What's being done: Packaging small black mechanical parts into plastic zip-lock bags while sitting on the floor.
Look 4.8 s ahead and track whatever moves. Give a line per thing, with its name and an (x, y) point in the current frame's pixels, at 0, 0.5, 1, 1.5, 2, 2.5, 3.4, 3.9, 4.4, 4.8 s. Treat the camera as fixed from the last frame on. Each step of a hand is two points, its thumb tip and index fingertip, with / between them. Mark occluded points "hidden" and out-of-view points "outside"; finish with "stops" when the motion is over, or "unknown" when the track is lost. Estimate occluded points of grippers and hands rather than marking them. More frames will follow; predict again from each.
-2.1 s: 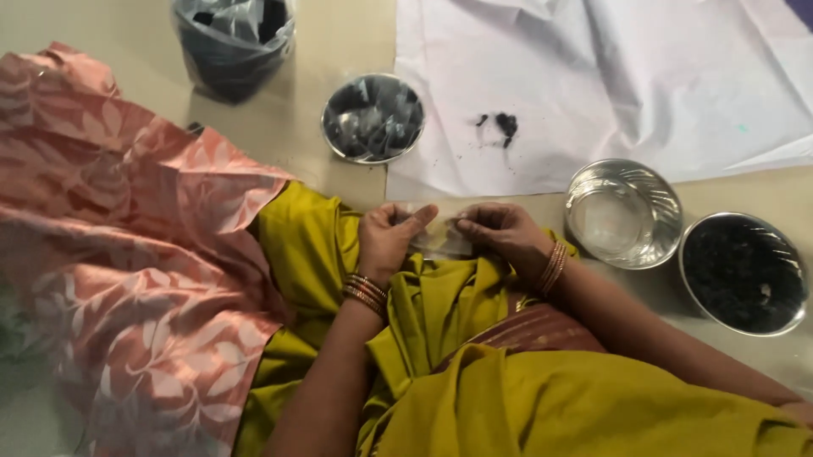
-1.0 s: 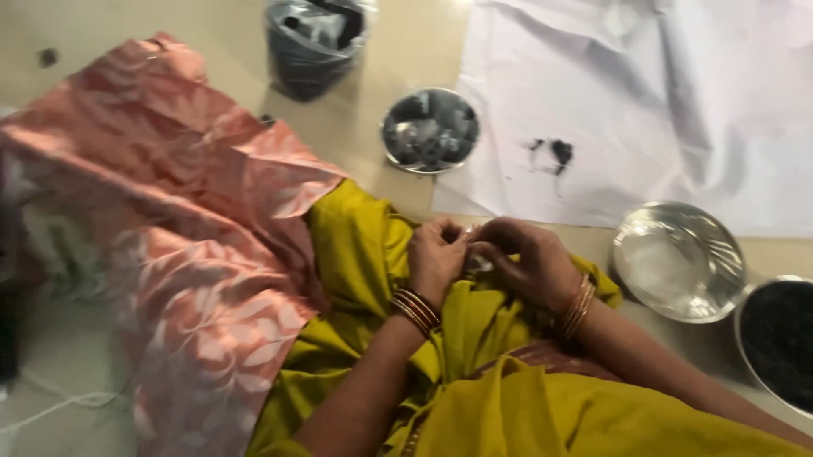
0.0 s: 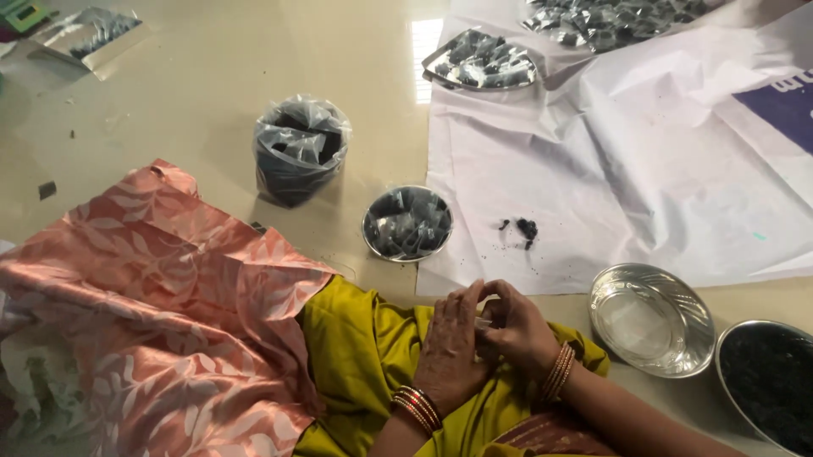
small clear plastic bag: (484, 317) (470, 326) (482, 339) (488, 333) (489, 357) (489, 339) (455, 303) (457, 308) stops
left hand: (497, 359)/(476, 278) (464, 346)/(463, 292) (470, 351)/(474, 301) (491, 344)/(488, 313) (480, 349)/(484, 314) (478, 335)/(479, 313) (453, 315)/(451, 296) (453, 317)/(452, 297) stops
right hand: (475, 333)/(474, 299) (477, 314)/(464, 314) (483, 323)/(468, 329) (505, 320)/(500, 339) (481, 346)/(478, 329) (489, 337)/(483, 324) (534, 270)/(531, 265) (546, 274)/(549, 270) (528, 297)/(527, 287) (525, 286)/(522, 272)

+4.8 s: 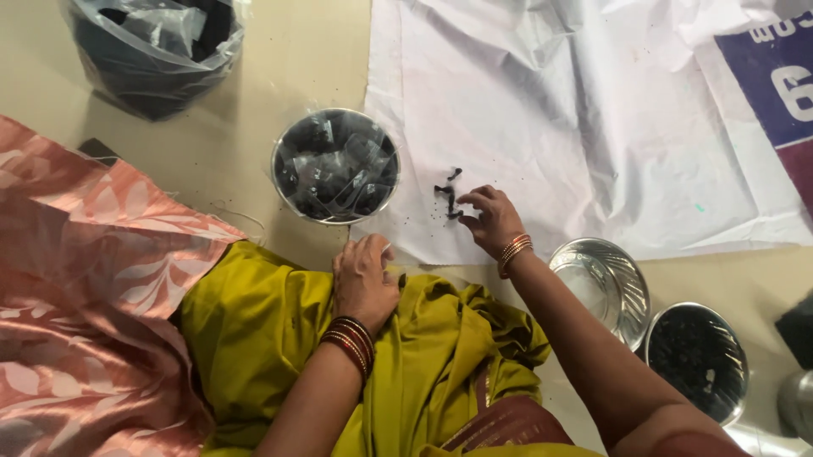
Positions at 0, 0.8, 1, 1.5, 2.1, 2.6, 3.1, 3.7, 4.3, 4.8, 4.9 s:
right hand: (461, 220)/(460, 204) (502, 220)/(496, 204) (482, 221)/(487, 214) (506, 219)/(497, 201) (462, 205)/(438, 194) (472, 206)/(456, 186) (684, 314)/(695, 319) (692, 330)/(693, 323) (513, 186)/(507, 184) (509, 196)/(502, 187) (503, 191)/(496, 185)

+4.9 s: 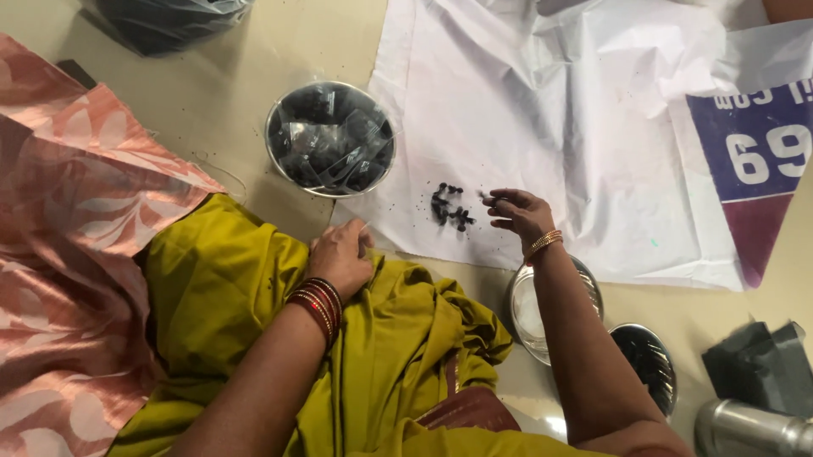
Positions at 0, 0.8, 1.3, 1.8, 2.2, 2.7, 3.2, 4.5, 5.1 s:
small clear plastic bag: hidden hidden hidden hidden (384, 248) (389, 247) (399, 243) (397, 232) (376, 217)
handful of small black parts: (450, 208) (450, 208) (450, 208) (454, 210) (459, 212) (466, 216) (453, 199) (398, 229) hidden
single small black part: hidden hidden (525, 200) (510, 209) stops
left hand: (363, 259)/(366, 244) (364, 257)/(366, 243) (364, 258)/(365, 242) (372, 258)/(379, 240) (383, 259)/(387, 235) (395, 257)/(393, 228) (414, 274)/(417, 237) (419, 268)/(418, 214) (411, 240)/(371, 183)
right hand: (499, 200)/(493, 194) (503, 214)/(498, 203) (516, 194)/(529, 183) (425, 203)/(435, 183) (463, 182)/(466, 189) (462, 174)/(460, 184) (465, 159)/(446, 179) (485, 171)/(436, 187) (388, 267)/(383, 235)

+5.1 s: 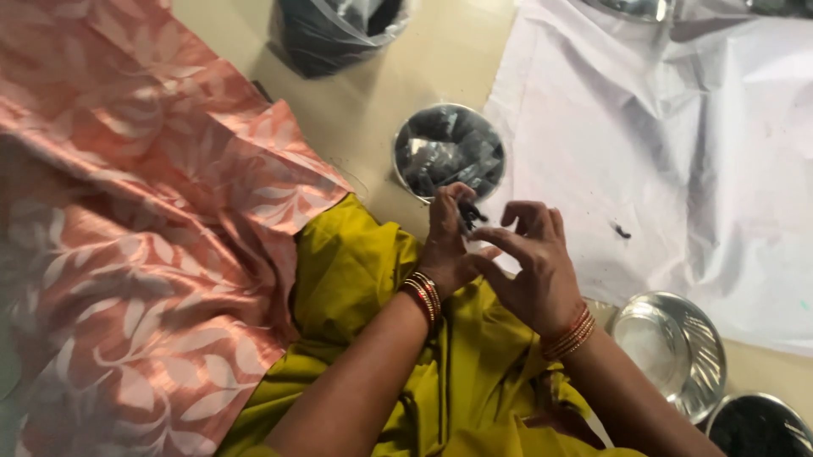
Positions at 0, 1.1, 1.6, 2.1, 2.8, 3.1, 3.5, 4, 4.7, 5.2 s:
small clear plastic bag: (471, 221) (480, 223) (468, 224) (452, 228) (461, 237) (459, 233) (466, 236) (476, 231) (479, 228) (572, 203)
left hand: (501, 249)/(471, 192) (468, 214)/(464, 210) (462, 212)/(459, 212) (448, 202)/(451, 200) (465, 203)/(463, 208) (464, 201)/(464, 205) (472, 201)/(471, 202) (474, 201)/(474, 207) (463, 207)/(466, 209) (455, 212)/(459, 203)
right hand: (478, 265)/(477, 234) (500, 235)/(502, 228) (481, 247)/(484, 216) (461, 242)/(457, 230) (469, 252)/(468, 236) (467, 249)/(465, 235) (469, 252)/(465, 234) (485, 244)/(487, 236) (498, 238)/(510, 217) (601, 220)/(597, 200)

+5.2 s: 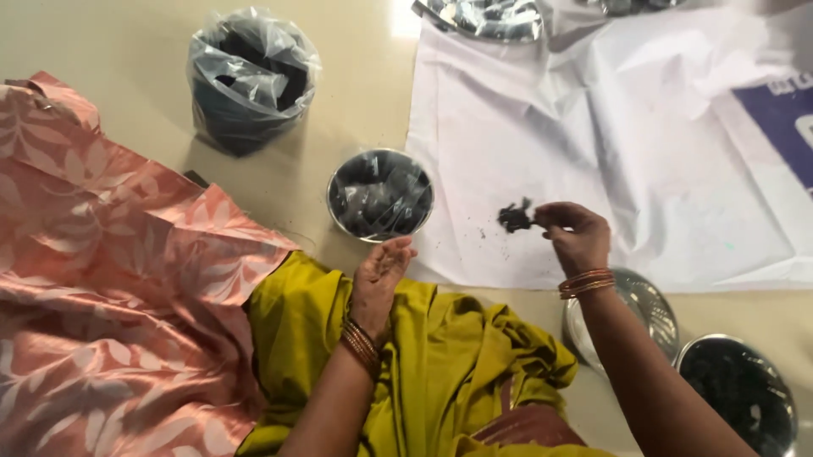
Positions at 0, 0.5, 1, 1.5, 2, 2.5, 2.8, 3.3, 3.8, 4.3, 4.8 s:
small clear plastic bag: (517, 217) (482, 214) (529, 245) (508, 252) (433, 241) (426, 253) (426, 260) (435, 267) (431, 279) (429, 295) (435, 294)
left hand: (407, 252)/(411, 241) (414, 257)/(410, 247) (405, 254)/(403, 248) (416, 262)/(416, 254) (413, 266)/(407, 249) (414, 266)/(408, 253) (424, 275)/(410, 248) (427, 269)/(422, 255) (430, 267)/(418, 268) (432, 276)/(420, 278) (429, 276)/(420, 277)
right hand: (547, 227)/(538, 210) (511, 214)/(505, 204) (551, 241)/(549, 239) (531, 248)/(522, 241) (447, 227)/(440, 228) (443, 250)/(445, 240) (450, 259)/(448, 254) (445, 261)/(443, 251) (445, 274)/(437, 264) (436, 303)/(443, 305) (437, 300)/(444, 296)

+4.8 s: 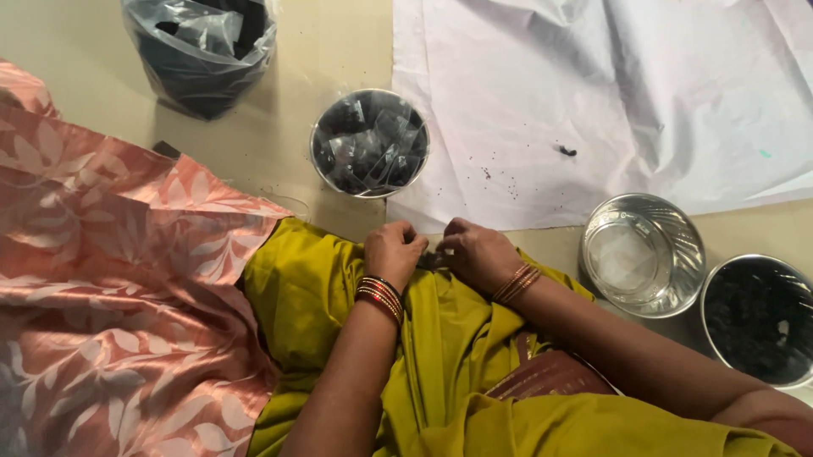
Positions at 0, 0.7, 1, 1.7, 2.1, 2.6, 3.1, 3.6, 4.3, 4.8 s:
small clear plastic bag: (432, 255) (429, 254) (430, 257) (419, 255) (444, 238) (667, 180) (647, 197) (760, 242) (711, 405) (680, 417)
left hand: (424, 237)/(414, 239) (421, 236)/(412, 240) (422, 237)/(413, 240) (413, 232)/(406, 236) (426, 222)/(417, 220) (412, 233)/(413, 235) (407, 230)/(405, 235) (420, 248)/(408, 253) (435, 260)/(399, 275) (421, 274)/(390, 290)
right hand: (435, 261)/(442, 256) (434, 265)/(432, 252) (435, 278)/(431, 270) (426, 272)/(415, 254) (466, 241)/(459, 236) (691, 172)/(708, 171) (667, 210)/(678, 220) (808, 239)/(805, 227) (744, 410)/(735, 397) (690, 318)/(680, 313)

